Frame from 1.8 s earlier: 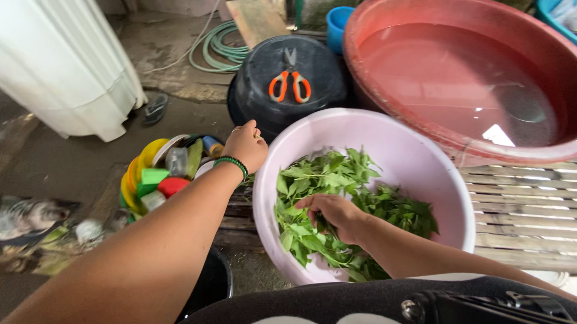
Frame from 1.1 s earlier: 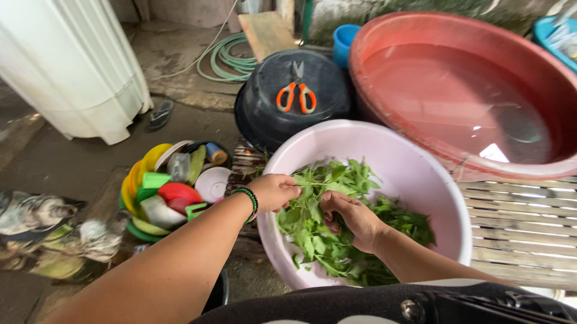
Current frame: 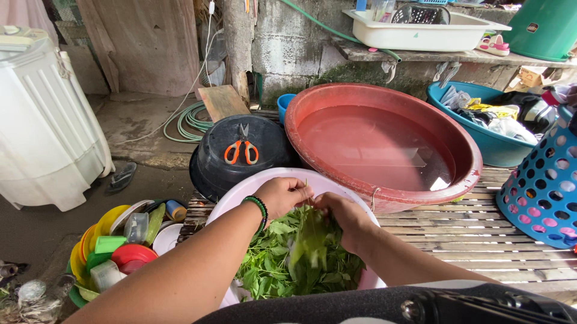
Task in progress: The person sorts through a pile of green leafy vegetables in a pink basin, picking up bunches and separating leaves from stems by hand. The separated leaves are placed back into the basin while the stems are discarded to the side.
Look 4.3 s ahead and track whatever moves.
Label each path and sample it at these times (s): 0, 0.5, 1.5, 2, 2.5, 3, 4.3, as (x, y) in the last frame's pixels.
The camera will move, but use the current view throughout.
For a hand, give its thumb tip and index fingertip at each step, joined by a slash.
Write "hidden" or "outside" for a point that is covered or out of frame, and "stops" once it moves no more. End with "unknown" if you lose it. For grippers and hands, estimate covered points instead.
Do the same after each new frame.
bunch of green leafy sprigs: (308, 236) (309, 226) (316, 205) (320, 198) (316, 200) (281, 211) (297, 200)
left hand: (312, 190)/(312, 197) (317, 186)/(312, 191) (319, 166)/(313, 170) (321, 160)/(313, 165) (321, 162)/(314, 152) (289, 183)/(284, 191) (303, 163)/(311, 152)
right hand: (318, 200)/(316, 204) (319, 202)/(309, 206) (342, 186)/(335, 190) (350, 174)/(342, 179) (352, 170)/(344, 173) (307, 185)/(304, 193) (302, 185)/(303, 194)

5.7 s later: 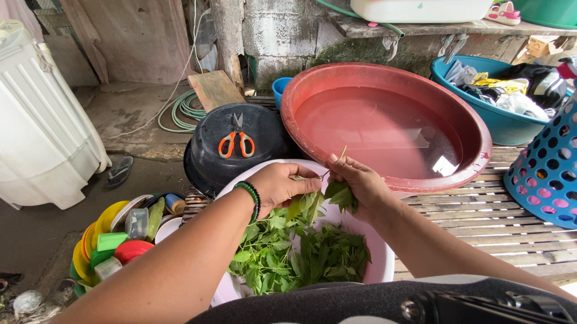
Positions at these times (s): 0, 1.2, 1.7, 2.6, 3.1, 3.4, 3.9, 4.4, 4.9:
bunch of green leafy sprigs: (320, 198) (332, 201) (335, 201) (339, 203) (326, 205) (319, 211) (311, 217) (291, 216) (329, 262)
left hand: (319, 185)/(318, 182) (326, 190)/(325, 191) (323, 186)/(333, 180) (334, 189)/(338, 179) (332, 186)/(324, 183) (320, 180)/(314, 186) (314, 181)/(314, 190) (289, 178)/(289, 184) (217, 184)/(218, 186)
right hand: (334, 155)/(334, 168) (341, 162)/(332, 174) (351, 153)/(342, 167) (352, 156)/(342, 170) (341, 163)/(325, 169) (332, 180)/(324, 185) (316, 192)/(309, 197) (286, 186)/(282, 192) (317, 241)/(314, 242)

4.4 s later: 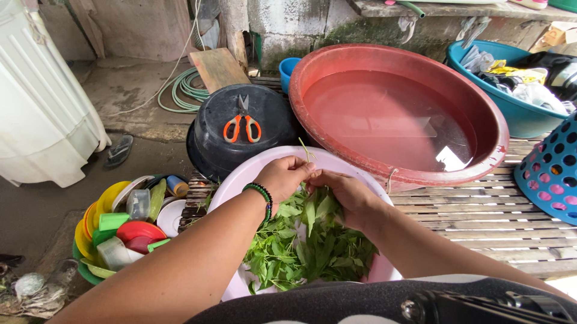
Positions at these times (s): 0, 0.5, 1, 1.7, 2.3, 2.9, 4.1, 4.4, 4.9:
bunch of green leafy sprigs: (316, 205) (346, 251) hidden hidden hidden hidden hidden hidden hidden
bunch of green leafy sprigs: hidden hidden (268, 230) (257, 213) (280, 201) (298, 191) (323, 231) (323, 224) (325, 228)
left hand: (313, 165)/(312, 172) (233, 169)/(234, 170) (225, 200)/(221, 198) (246, 193)/(252, 198) (270, 170)/(273, 185) (284, 183)/(288, 192) (327, 185)/(319, 192) (326, 174)/(323, 186) (327, 180)/(318, 191)
right hand: (312, 173)/(308, 180) (335, 229)/(331, 231) (271, 251)/(268, 236) (290, 196)/(270, 206) (309, 236)/(299, 236) (327, 167)/(320, 164) (332, 197)/(322, 200) (362, 176)/(351, 179) (336, 195)/(332, 198)

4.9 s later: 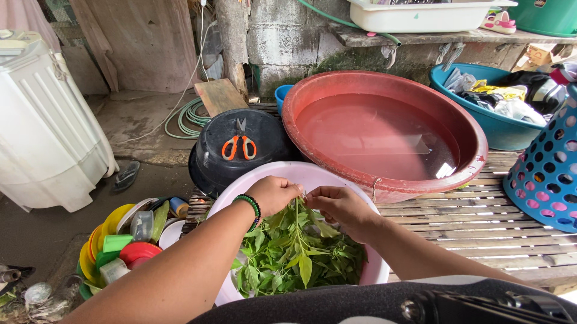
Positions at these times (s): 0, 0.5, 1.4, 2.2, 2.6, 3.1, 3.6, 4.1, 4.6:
bunch of green leafy sprigs: (300, 234) (307, 236) (291, 221) (306, 225) (324, 230) (308, 221) (300, 220) (319, 210) (318, 203)
left hand: (302, 189)/(296, 200) (314, 188)/(312, 202) (296, 170)/(303, 183) (304, 174)/(312, 184) (309, 181)/(310, 189) (288, 174)/(288, 184) (283, 176)/(279, 186) (305, 184)/(300, 192) (301, 176)/(296, 183)
right hand: (308, 202)/(305, 205) (331, 194)/(328, 199) (311, 212)/(308, 217) (324, 206)/(324, 210) (326, 204)/(328, 214) (328, 209)/(325, 216) (312, 226)/(310, 226) (340, 210)/(332, 213) (355, 212)/(353, 219)

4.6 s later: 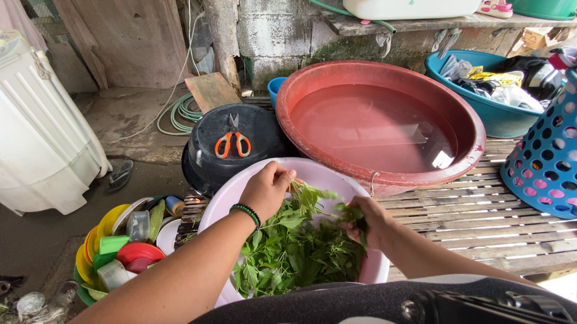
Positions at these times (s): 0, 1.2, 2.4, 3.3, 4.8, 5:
bunch of green leafy sprigs: (312, 198) (302, 223) (193, 212) hidden hidden hidden
bunch of green leafy sprigs: hidden hidden hidden (256, 219) (245, 227) (249, 229)
left hand: (293, 171)/(289, 178) (304, 193)/(297, 199) (188, 169)/(184, 173) (243, 198)/(242, 194) (257, 183)/(264, 194) (257, 185)/(265, 196)
right hand: (350, 205)/(348, 212) (307, 208)/(300, 213) (332, 216)/(335, 213) (268, 208)/(264, 206) (258, 203)/(256, 206) (258, 205)/(256, 208)

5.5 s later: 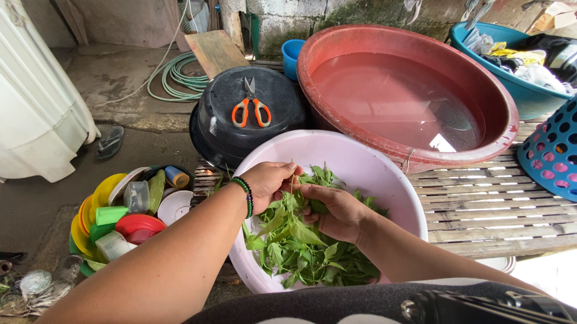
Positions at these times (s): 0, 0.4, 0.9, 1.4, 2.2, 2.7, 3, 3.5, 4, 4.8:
bunch of green leafy sprigs: (290, 218) (296, 219) (297, 198) (315, 201) (306, 216) (312, 217) (316, 215) (316, 215) (301, 215) hidden
left hand: (293, 165)/(300, 175) (299, 167)/(306, 178) (290, 155)/(299, 164) (302, 162)/(313, 170) (299, 163)/(309, 173) (300, 164)/(311, 175) (310, 171)/(318, 186) (308, 172)/(314, 187) (289, 157)/(297, 170) (217, 165)/(220, 157)
right hand: (305, 188)/(294, 190) (311, 190)/(310, 193) (363, 192)/(365, 193) (321, 189)/(305, 193) (311, 196)/(298, 201) (312, 204)/(301, 210) (314, 201)/(307, 208) (316, 197)/(311, 205) (305, 199)/(291, 211) (325, 277)/(326, 272)

